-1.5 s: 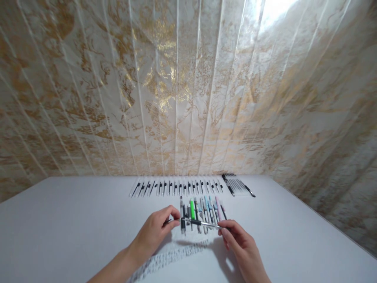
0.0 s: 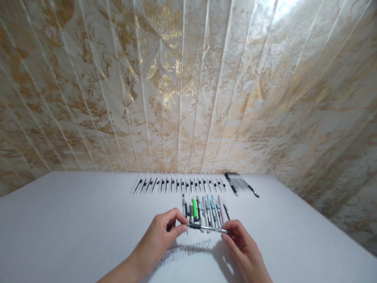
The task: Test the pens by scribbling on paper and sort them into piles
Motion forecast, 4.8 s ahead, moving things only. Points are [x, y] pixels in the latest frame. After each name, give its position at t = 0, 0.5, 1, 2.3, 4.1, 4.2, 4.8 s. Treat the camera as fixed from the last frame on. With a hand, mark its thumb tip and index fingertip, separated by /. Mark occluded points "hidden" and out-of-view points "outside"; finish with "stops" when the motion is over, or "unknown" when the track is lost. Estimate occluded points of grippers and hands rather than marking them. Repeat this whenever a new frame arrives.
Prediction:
clear pen with black grip: [209, 229] [211, 235] [216, 233] [242, 235] [249, 186] [250, 186] [251, 188]
left hand: [186, 226]/[185, 230] [188, 231]/[187, 234] [193, 238]/[192, 242] [195, 260]/[200, 240] unknown
right hand: [225, 231]/[223, 233] [226, 230]/[227, 249] [226, 231]/[225, 241] [218, 230]/[221, 237] [247, 180]/[248, 178] [248, 180]/[248, 177] [265, 186]/[267, 184]

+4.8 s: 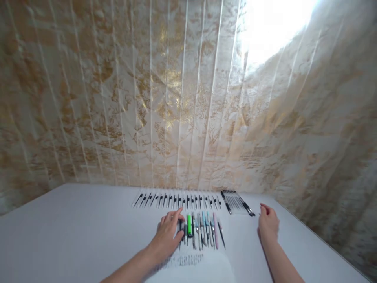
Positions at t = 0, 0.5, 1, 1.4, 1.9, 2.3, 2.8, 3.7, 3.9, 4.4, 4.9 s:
clear pen with black grip: [180, 229] [171, 226] [168, 236] [163, 236] [171, 248] [192, 278] [210, 253] [196, 268] [205, 256] [220, 241] [213, 245]
thin black ink refill: hidden hidden [168, 243] [171, 254] [176, 273] outside [170, 246] [179, 256] hidden hidden hidden
left hand: [178, 232]/[183, 210] [174, 240]/[177, 235] [168, 244]/[166, 235] [161, 244]/[159, 234] [160, 258]/[161, 256] outside [163, 243]/[165, 250] [174, 252]/[177, 258] [168, 212]/[171, 205] [183, 241]/[185, 238] [174, 238]/[177, 241]
right hand: [260, 205]/[263, 203] [254, 227]/[252, 223] [231, 241]/[227, 233] [230, 244]/[225, 237] [188, 267]/[177, 257] [199, 275]/[189, 265] [219, 254]/[212, 251] [208, 272]/[199, 272] [213, 261]/[207, 267] [218, 248]/[213, 258] [214, 253]/[208, 255]

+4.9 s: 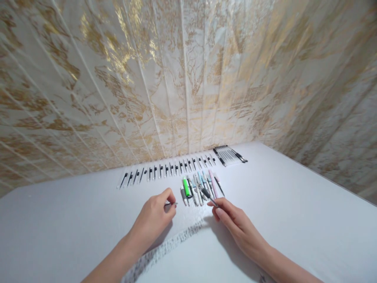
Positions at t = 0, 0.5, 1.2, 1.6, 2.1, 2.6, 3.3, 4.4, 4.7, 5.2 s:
clear pen with black grip: [213, 201] [206, 208] [210, 207] [208, 209] [204, 203] [208, 207] [226, 206] [224, 210] stops
left hand: [171, 206]/[175, 208] [181, 192]/[178, 195] [193, 204]/[188, 206] [192, 205]/[188, 208] [188, 203]/[186, 205] [190, 206]/[189, 210] [195, 265]/[202, 258] [196, 263]/[202, 256] [196, 260]/[202, 254] [199, 265]/[203, 256]
right hand: [216, 208]/[210, 211] [216, 213]/[211, 212] [217, 211]/[216, 212] [218, 206]/[215, 218] [222, 199]/[219, 201] [224, 197]/[227, 212] [208, 212]/[208, 213] [206, 217]/[210, 223] stops

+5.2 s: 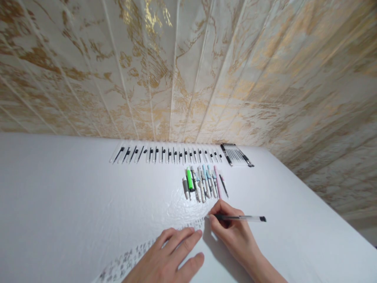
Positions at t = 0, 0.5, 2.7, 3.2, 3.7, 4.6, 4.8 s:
clear pen with black grip: [237, 218] [237, 217] [230, 160] [243, 156] [248, 159] stops
grey pen grip section: [186, 187] [186, 187] [186, 187] [186, 187] [186, 187] [170, 203] [172, 205]
left hand: [196, 269]/[200, 257] [197, 270]/[200, 257] [185, 252]/[190, 211] unknown
right hand: [210, 216]/[214, 224] [210, 218]/[215, 225] [225, 163]/[222, 168] [241, 154]/[243, 151] [232, 169]/[227, 166] [205, 205]/[198, 200] [206, 202]/[199, 196]

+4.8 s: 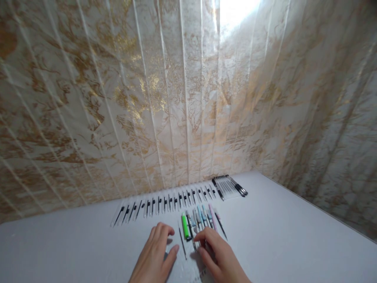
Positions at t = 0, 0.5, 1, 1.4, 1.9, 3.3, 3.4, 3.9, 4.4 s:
bright green pen barrel: [186, 226] [182, 220] [204, 230] [207, 225] [203, 233] [202, 235] [203, 234] [202, 234] [206, 225]
grey pen grip section: [167, 259] [170, 266] [173, 274] stops
left hand: [174, 242]/[177, 239] [180, 223]/[180, 231] [184, 226]/[187, 220] [183, 226]/[189, 223] [193, 230]/[198, 237] [188, 233]/[193, 231] [189, 232]/[194, 222] [191, 230]/[195, 232] [185, 228]/[180, 230]
right hand: [203, 249]/[195, 243] [206, 246]/[197, 235] [206, 231]/[201, 232] [208, 226]/[205, 227] [204, 235]/[200, 235] [202, 238]/[200, 238] [203, 237]/[200, 238] [203, 237]/[200, 238] [207, 230]/[204, 230]

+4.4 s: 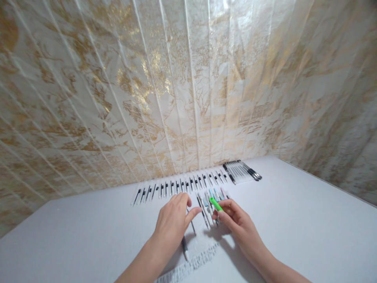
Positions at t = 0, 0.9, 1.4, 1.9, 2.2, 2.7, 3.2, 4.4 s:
bright green pen barrel: [217, 206] [229, 207] [234, 206] [229, 217] [218, 227] [217, 209] [212, 222] [211, 239]
grey pen grip section: [185, 247] [189, 236] [190, 232] [188, 232] [192, 236] [179, 226] [186, 231] [189, 242]
thin black ink refill: [193, 226] [209, 222] [213, 214] [207, 224] [205, 229] [197, 218] [199, 227] hidden
left hand: [196, 209]/[192, 210] [196, 223]/[196, 225] [191, 235]/[197, 233] [190, 235]/[195, 235] [196, 236]/[202, 236] [184, 226]/[189, 224] [189, 232]/[195, 231] [195, 242]/[199, 242]
right hand: [218, 210]/[215, 211] [218, 209]/[219, 218] [222, 207]/[222, 211] [216, 217]/[216, 223] [206, 236]/[204, 224] [218, 213]/[212, 213] [215, 225]/[210, 225] [210, 245]/[214, 241]

